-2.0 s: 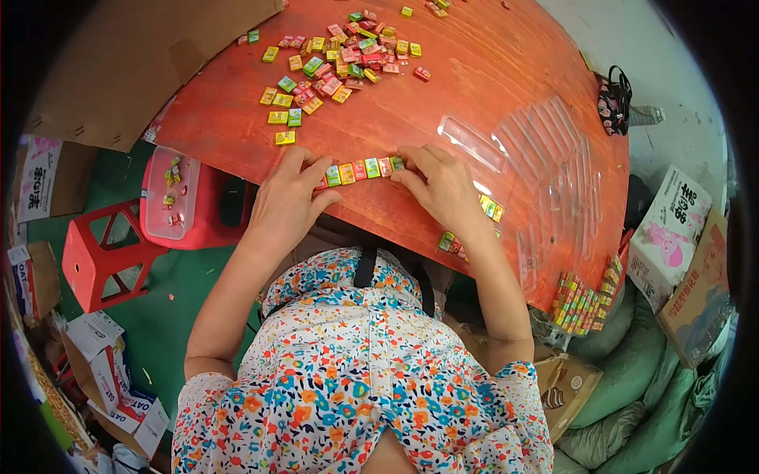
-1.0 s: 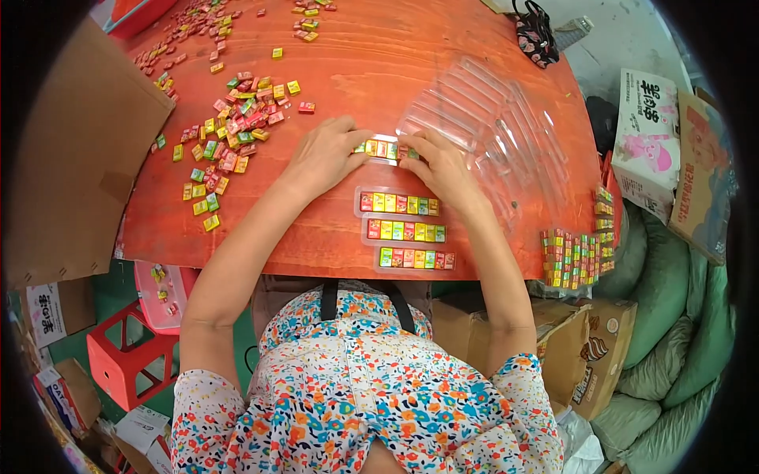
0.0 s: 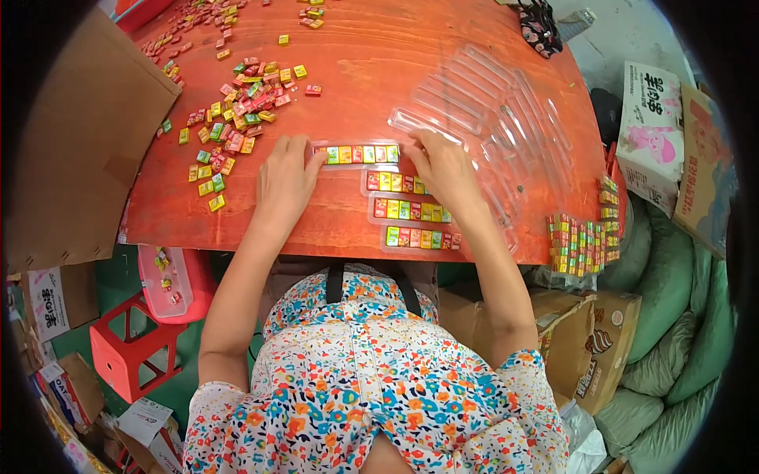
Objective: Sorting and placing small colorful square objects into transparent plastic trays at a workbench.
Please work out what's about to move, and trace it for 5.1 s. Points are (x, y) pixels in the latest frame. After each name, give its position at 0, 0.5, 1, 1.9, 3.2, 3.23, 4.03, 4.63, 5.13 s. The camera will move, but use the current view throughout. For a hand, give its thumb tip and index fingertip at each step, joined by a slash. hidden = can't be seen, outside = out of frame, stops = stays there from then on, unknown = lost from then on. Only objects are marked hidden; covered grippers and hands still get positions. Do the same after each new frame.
row of colorful wrapped candies: (357, 154) (406, 176) (408, 173) (423, 219) (541, 243) (541, 242) (550, 241) stops
clear plastic tray: (357, 154) (407, 176) (410, 174) (426, 219) (541, 245) (541, 244) (548, 241) stops
clear tray filled with candies: (402, 184) (402, 184) (415, 182) (436, 229) (546, 248) (545, 247) hidden hidden hidden
clear tray filled with candies: (410, 211) (410, 211) (410, 211) (445, 237) (553, 249) (552, 248) hidden hidden hidden
clear tray filled with candies: (422, 238) (422, 238) (422, 238) (422, 238) (532, 245) (532, 245) hidden hidden hidden
clear plastic tray: (495, 218) (495, 218) (495, 218) (495, 218) (495, 218) (495, 218) (485, 214) (478, 211) (474, 210)
left hand: (317, 158)/(302, 140) (368, 161)/(357, 150) (372, 167)/(358, 151) (388, 211)/(376, 196) (453, 263)/(457, 247) (449, 266)/(453, 249) (412, 251)/(417, 234) (379, 233)/(381, 222) (377, 235)/(377, 224)
right hand: (407, 146)/(412, 135) (444, 174)/(448, 159) (444, 176)/(452, 161) (456, 219)/(464, 202) (543, 266)/(537, 262) (543, 265)/(538, 261) (448, 160)/(462, 137) (469, 197)/(498, 166) (471, 187)/(499, 158)

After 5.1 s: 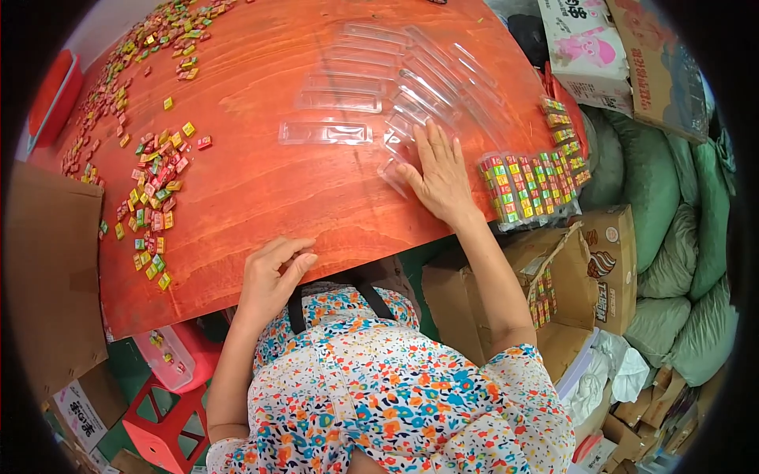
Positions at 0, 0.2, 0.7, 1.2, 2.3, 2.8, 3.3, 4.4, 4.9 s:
clear plastic tray: (407, 190) (409, 190) (413, 239) (334, 246) (300, 230) stops
clear plastic tray: (413, 158) (412, 158) (420, 205) (315, 212) (280, 208) stops
clear plastic tray: (417, 130) (418, 130) (421, 176) (309, 184) (281, 177) stops
clear plastic tray: (425, 111) (426, 113) (427, 152) (306, 158) (275, 143) stops
row of colorful wrapped candies: hidden hidden hidden hidden hidden hidden hidden (202, 290) (214, 273)
left hand: (310, 256)/(309, 244) (312, 258)/(310, 244) (313, 260)/(310, 244) (268, 246)/(259, 227) (218, 252)/(169, 234) (217, 270)/(162, 248) (200, 293)/(187, 278) (208, 290)/(197, 287) (223, 286)/(204, 275)
right hand: (397, 167)/(417, 126) (392, 164)/(414, 123) (396, 210)/(416, 169) (303, 241)/(296, 189) (214, 205)/(195, 176) (225, 253)/(193, 234) (228, 245)/(209, 243) (200, 254)/(186, 246) (233, 267)/(214, 255)

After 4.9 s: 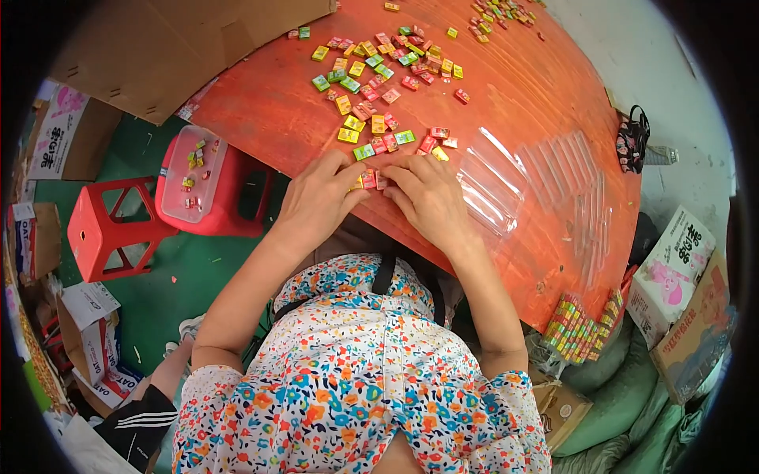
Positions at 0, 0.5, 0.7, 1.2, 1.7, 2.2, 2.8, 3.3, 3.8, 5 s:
row of colorful wrapped candies: (369, 180) (372, 183) (372, 182) (378, 183) (378, 183) (377, 184) (377, 180) (377, 180) (509, 166) (508, 162)
left hand: (362, 196)/(358, 172) (361, 204)/(361, 166) (358, 202)/(356, 166) (356, 179)/(351, 156) (340, 163)/(337, 148) (348, 203)/(335, 177) (348, 200)/(343, 171) (357, 194)/(356, 172) (484, 163)/(483, 149) (423, 167)/(422, 117)
right hand: (388, 194)/(387, 170) (411, 178)/(412, 156) (408, 184)/(412, 162) (428, 180)/(431, 160) (415, 148)/(413, 133) (422, 187)/(427, 174) (410, 192)/(417, 165) (393, 191)/(394, 170) (504, 178)/(511, 164) (474, 177)/(486, 148)

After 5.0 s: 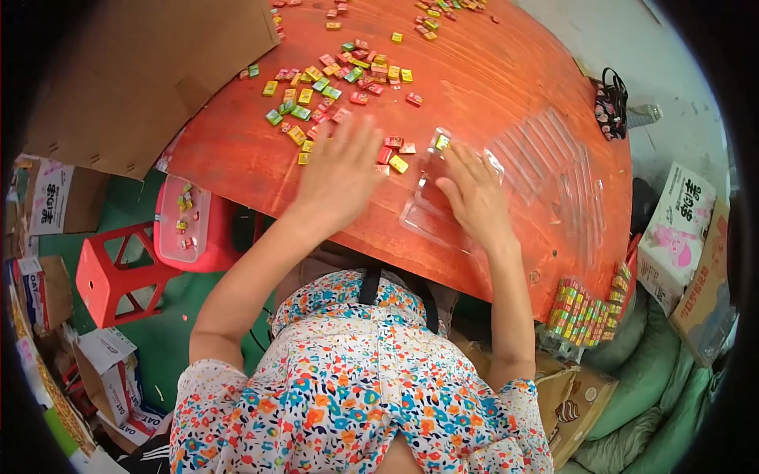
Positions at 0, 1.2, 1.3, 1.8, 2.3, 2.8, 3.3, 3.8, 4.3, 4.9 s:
row of yellow and red wrapped candies: hidden hidden hidden (320, 181) (341, 191) stops
left hand: (386, 178)/(376, 129) (305, 177)/(296, 165) (309, 166)/(296, 156) (323, 189)/(316, 173) (322, 148)/(314, 138) (317, 200)/(304, 186) (337, 177)/(317, 154) (348, 137)/(337, 131) (303, 191)/(295, 185) (333, 209)/(320, 180)
right hand: (441, 177)/(448, 145) (353, 183)/(347, 172) (364, 167)/(361, 155) (353, 155)/(345, 142) (361, 166)/(357, 146) (378, 187)/(377, 163) (399, 156)/(402, 137) (381, 186)/(385, 163) (401, 175)/(398, 154) (376, 198)/(370, 167)

